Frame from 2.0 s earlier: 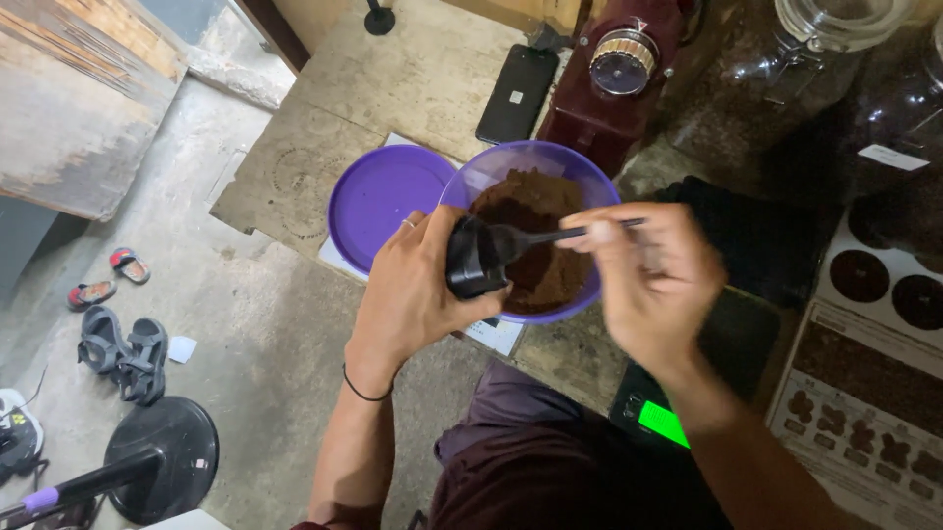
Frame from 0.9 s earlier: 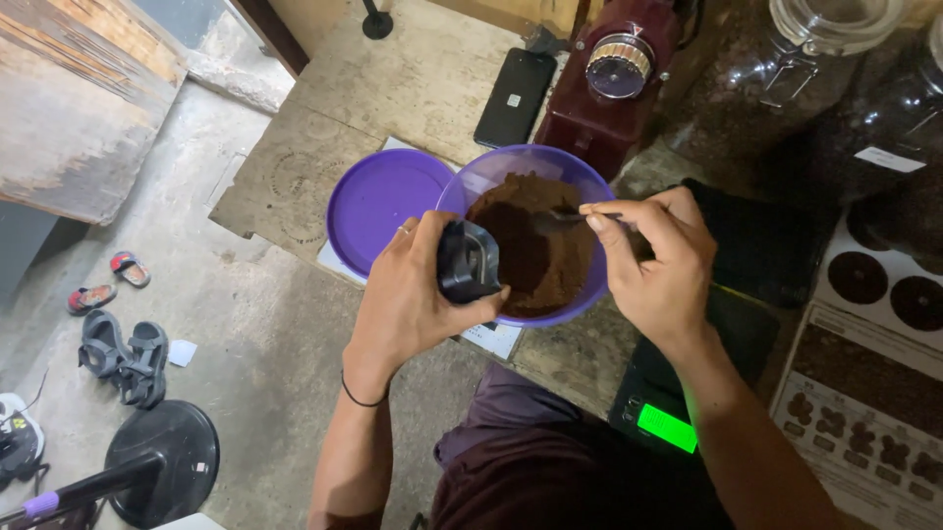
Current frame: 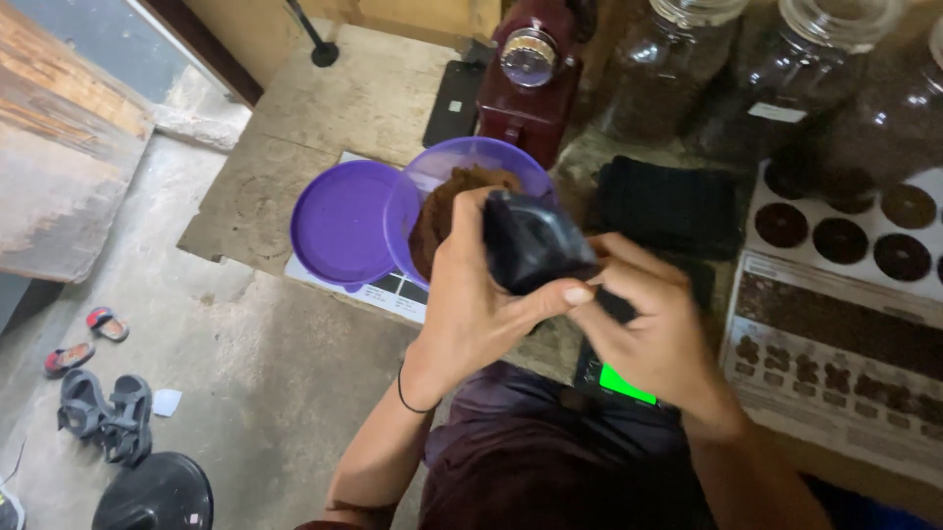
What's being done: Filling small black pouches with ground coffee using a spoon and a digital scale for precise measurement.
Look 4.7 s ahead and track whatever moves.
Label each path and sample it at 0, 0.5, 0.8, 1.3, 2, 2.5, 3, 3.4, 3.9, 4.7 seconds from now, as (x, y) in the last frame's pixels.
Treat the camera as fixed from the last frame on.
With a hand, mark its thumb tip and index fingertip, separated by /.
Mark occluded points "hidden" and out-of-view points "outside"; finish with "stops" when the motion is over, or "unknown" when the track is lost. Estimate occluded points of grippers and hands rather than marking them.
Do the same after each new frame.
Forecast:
small black pouch: (533, 244) (684, 275) (693, 283) (696, 279) (684, 280) (695, 276) (708, 275) (711, 259) (689, 263) (722, 275)
left hand: (585, 290)/(513, 205) (650, 277)/(644, 275) (660, 275)/(662, 270) (636, 264)/(649, 251) (594, 264)/(608, 246) (674, 290)/(669, 221) (708, 245)/(719, 244) (697, 226)/(712, 234) (661, 202)/(663, 239) (753, 249)/(742, 258)
right hand: (562, 286)/(572, 303) (735, 286)/(732, 281) (742, 298)/(740, 288) (769, 290)/(752, 275) (789, 302)/(751, 307) (717, 306)/(779, 268) (726, 261)/(737, 259) (748, 252)/(757, 230) (726, 260)/(722, 264) (745, 252)/(750, 269)

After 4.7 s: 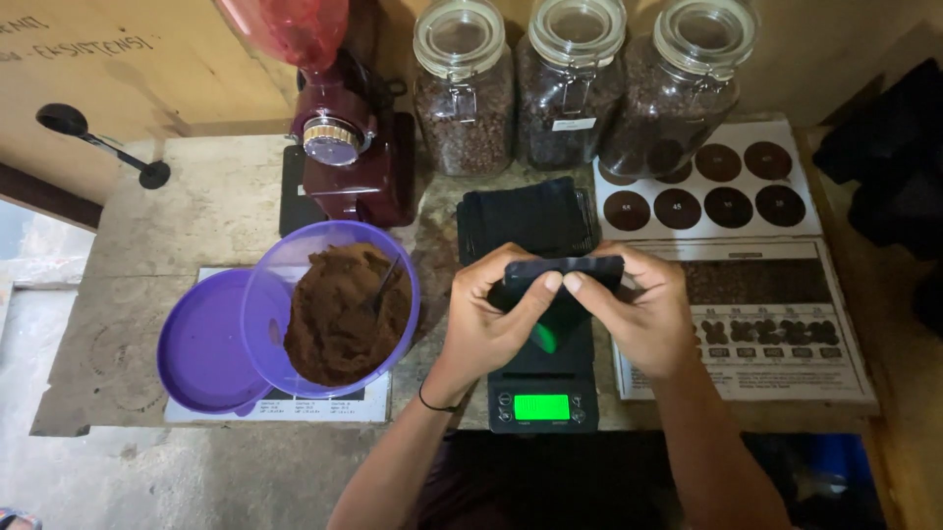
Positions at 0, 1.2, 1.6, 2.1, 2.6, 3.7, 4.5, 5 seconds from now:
small black pouch: (560, 294) (756, 295) (942, 300) outside outside hidden hidden hidden
left hand: (558, 275)/(553, 285) (763, 286)/(788, 268) outside outside outside (509, 234)/(517, 222) (489, 230)/(466, 188) (479, 214)/(470, 230)
right hand: (565, 271)/(574, 285) (792, 319)/(802, 323) (933, 313)/(942, 320) outside (926, 305)/outside (585, 233)/(569, 229) (541, 233)/(547, 163) (579, 200)/(581, 190)

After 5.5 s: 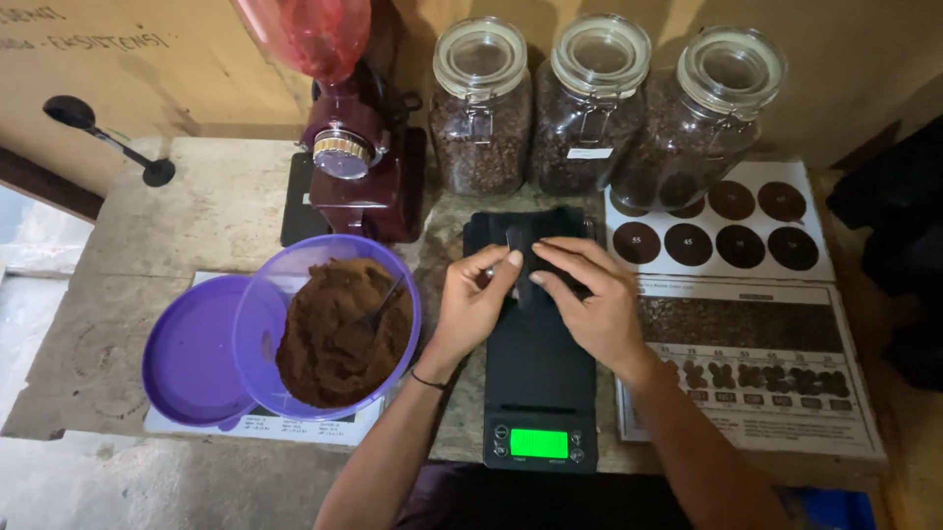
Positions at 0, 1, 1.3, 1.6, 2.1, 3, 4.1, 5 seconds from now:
small black pouch: (520, 265) (542, 274) (540, 274) (524, 262) (517, 243) (520, 248) (554, 245) (586, 264)
left hand: (518, 258)/(528, 268) (541, 277)/(537, 270) (538, 270)/(543, 272) (523, 274)/(531, 269) (531, 272)/(533, 289) (532, 275)/(519, 304) (482, 245)/(481, 226) (507, 262)/(531, 265)
right hand: (533, 269)/(533, 247) (551, 271)/(550, 255) (552, 271)/(550, 255) (529, 289)/(528, 255) (547, 278)/(535, 267) (560, 273)/(555, 278) (601, 274)/(577, 256) (618, 279)/(615, 262)

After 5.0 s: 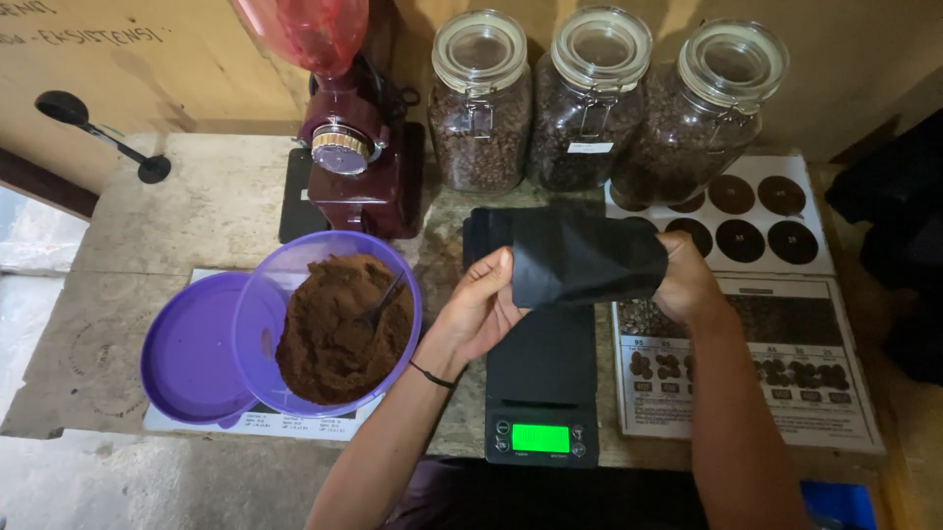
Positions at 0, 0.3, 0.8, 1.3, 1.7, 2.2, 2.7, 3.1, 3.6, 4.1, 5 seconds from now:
left hand: (508, 257)/(532, 260) (506, 262)/(525, 264) (508, 256)/(529, 254) (503, 255)/(522, 248) (504, 243)/(508, 256) (508, 267)/(515, 267) (535, 272)/(539, 265) (534, 265)/(535, 263) (506, 242)/(506, 266) (499, 239)/(500, 260) (494, 237)/(502, 241)
right hand: (619, 274)/(616, 257) (618, 278)/(616, 260) (614, 272)/(613, 258) (618, 275)/(625, 265) (606, 267)/(614, 258) (624, 269)/(624, 262) (623, 290)/(631, 266) (620, 275)/(628, 259) (616, 261)/(620, 260) (630, 276)/(627, 254) (607, 262)/(617, 237)

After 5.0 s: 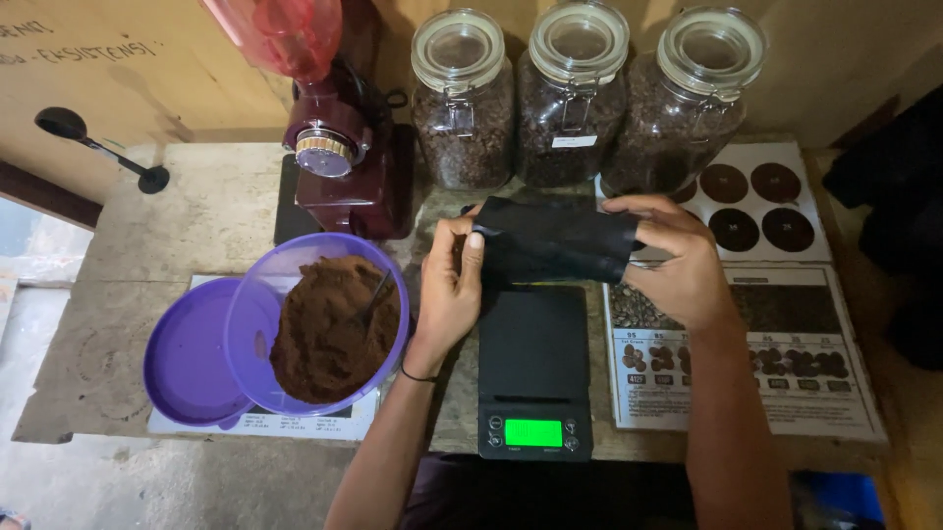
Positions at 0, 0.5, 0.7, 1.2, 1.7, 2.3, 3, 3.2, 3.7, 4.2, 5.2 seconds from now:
black spoon: (373, 297) (373, 297) (373, 297) (373, 297) (373, 297) (373, 297) (373, 305) (368, 309) (298, 284) (319, 342) (348, 323)
small black pouch: (554, 241) (547, 249) (548, 248) (550, 294) (542, 310) (504, 338) (296, 507) (266, 481) (250, 459) (220, 459) (209, 414)
left hand: (475, 233)/(483, 237) (469, 228)/(480, 240) (468, 230)/(473, 233) (565, 331)/(571, 230) (580, 308)/(566, 266) (542, 340)/(511, 295) (344, 524)/(312, 459) outside/(274, 440) (285, 507)/(252, 421) (263, 482)/(211, 412) (262, 431)/(186, 385)
right hand: (589, 254)/(598, 228) (587, 263)/(591, 233) (588, 261)/(591, 239) (569, 303)/(562, 310) (560, 295)/(556, 269) (496, 373)/(486, 298) (363, 318)/(364, 294) (351, 319)/(357, 312) (261, 296)/(260, 297) (296, 339)/(287, 350) (334, 305)/(327, 310)

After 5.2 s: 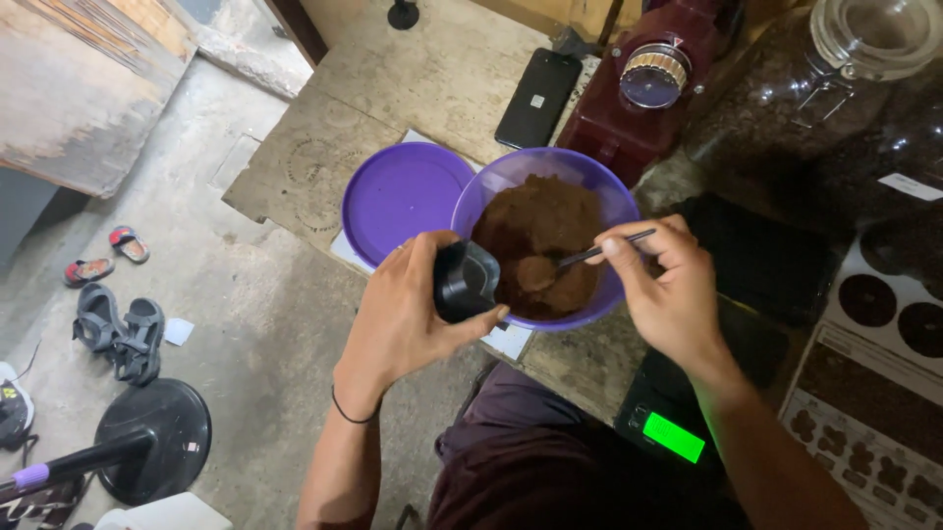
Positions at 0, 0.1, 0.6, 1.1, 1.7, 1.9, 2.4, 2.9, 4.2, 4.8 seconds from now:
black spoon: (584, 255) (594, 243) (598, 213) (549, 270) (542, 251) (553, 256) (621, 214) (537, 268) (643, 197) (610, 217)
small black pouch: (466, 281) (468, 274) (481, 255) (484, 265) (460, 279) (462, 280) (477, 259) stops
left hand: (502, 320)/(456, 245) (505, 314)/(459, 240) (519, 296)/(469, 228) (523, 306)/(471, 233) (504, 316)/(456, 237) (502, 317)/(458, 241) (519, 286)/(469, 222) (532, 283)/(476, 218) stops
right hand: (605, 237)/(594, 237) (623, 225)/(611, 227) (631, 190)/(617, 198) (557, 266)/(546, 268) (545, 249)/(542, 244) (558, 243)/(552, 246) (662, 192)/(652, 193) (537, 263)/(526, 254) (693, 171)/(682, 176) (654, 209)/(644, 206)

